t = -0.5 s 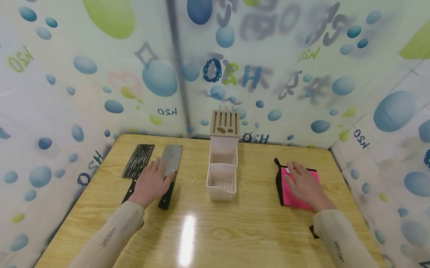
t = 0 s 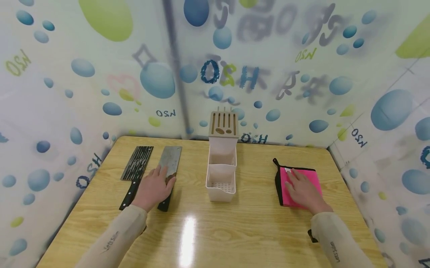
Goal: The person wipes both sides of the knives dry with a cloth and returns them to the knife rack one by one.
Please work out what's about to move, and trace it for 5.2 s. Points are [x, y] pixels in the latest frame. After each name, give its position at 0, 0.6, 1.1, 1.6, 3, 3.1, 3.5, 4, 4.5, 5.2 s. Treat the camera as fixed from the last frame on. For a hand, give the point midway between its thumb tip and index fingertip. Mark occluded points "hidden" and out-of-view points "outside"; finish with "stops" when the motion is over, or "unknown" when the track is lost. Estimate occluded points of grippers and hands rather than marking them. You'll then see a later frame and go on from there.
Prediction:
silver cleaver with black handle: [169, 169] [169, 169] [169, 169] [168, 169] [168, 168] [168, 168] [167, 168] [168, 161] [170, 152] [178, 143]
left hand: [166, 172] [167, 180] [168, 183] [168, 188] [164, 186] [163, 186] [161, 185] [161, 182] [164, 177] [169, 171]
right hand: [283, 178] [286, 186] [286, 187] [286, 187] [293, 186] [293, 183] [291, 184] [288, 191] [287, 194] [293, 186]

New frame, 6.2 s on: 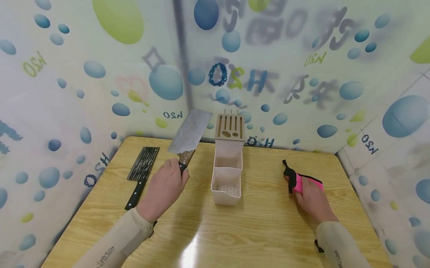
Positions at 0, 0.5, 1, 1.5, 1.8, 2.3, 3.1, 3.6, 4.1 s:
silver cleaver with black handle: [188, 141] [196, 140] [203, 144] [211, 143] [215, 142] [219, 141] [226, 139] [229, 139] [230, 140]
pink cloth with black trim: [304, 185] [303, 177] [297, 173] [293, 163] [290, 158] [285, 150] [270, 135] [259, 137] [257, 137]
left hand: [178, 171] [182, 170] [186, 171] [192, 171] [195, 169] [198, 168] [203, 167] [206, 166] [208, 167]
right hand: [295, 186] [302, 176] [301, 168] [298, 160] [296, 154] [291, 148] [274, 137] [250, 141] [248, 143]

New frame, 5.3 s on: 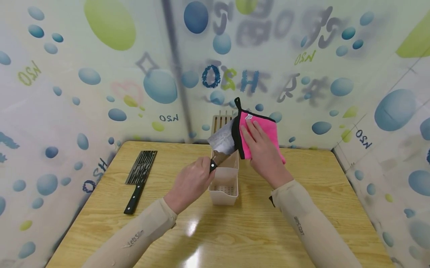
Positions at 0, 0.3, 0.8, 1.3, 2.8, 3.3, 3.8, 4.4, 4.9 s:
silver cleaver with black handle: [227, 141] [227, 141] [227, 141] [228, 136] [231, 131] stops
pink cloth with black trim: [257, 138] [258, 132] [260, 130] [257, 131] [253, 131] [253, 130] [251, 131] [244, 136] [243, 139]
left hand: [206, 169] [206, 169] [207, 168] [210, 164] [217, 158] stops
right hand: [244, 138] [247, 133] [249, 131] [245, 133] [238, 133] [238, 132] [236, 134] [223, 138] [224, 142]

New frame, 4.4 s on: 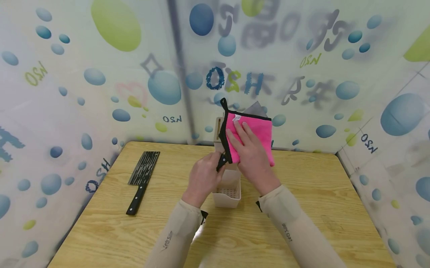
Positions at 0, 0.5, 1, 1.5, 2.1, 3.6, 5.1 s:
pink cloth with black trim: [248, 138] [247, 141] [248, 145] [248, 145] [255, 142] [270, 133] [262, 140]
right hand: [227, 140] [228, 144] [231, 149] [229, 152] [236, 146] [256, 135] [243, 144]

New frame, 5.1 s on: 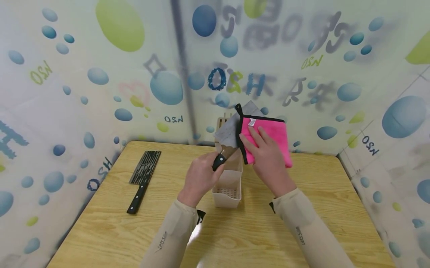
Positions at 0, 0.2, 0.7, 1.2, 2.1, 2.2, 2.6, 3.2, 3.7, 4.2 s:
silver cleaver with black handle: [234, 133] [234, 133] [235, 134] [237, 140] stops
pink cloth with black trim: [263, 141] [261, 142] [258, 142] [259, 137] [272, 130] [274, 129] [272, 130] [266, 134] [267, 135] [274, 134]
right hand: [245, 144] [241, 147] [236, 146] [239, 140] [255, 129] [256, 129] [254, 130] [246, 135] [248, 135] [258, 132]

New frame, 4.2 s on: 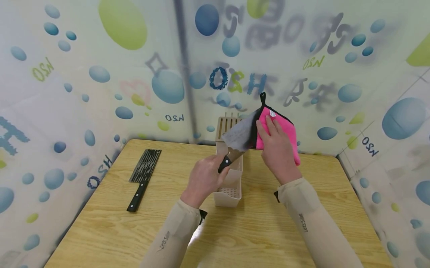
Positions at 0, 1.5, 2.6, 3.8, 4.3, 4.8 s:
pink cloth with black trim: [275, 134] [260, 144] [252, 147] [263, 135] [267, 134] [262, 138]
right hand: [259, 132] [240, 145] [230, 148] [244, 133] [248, 133] [241, 138]

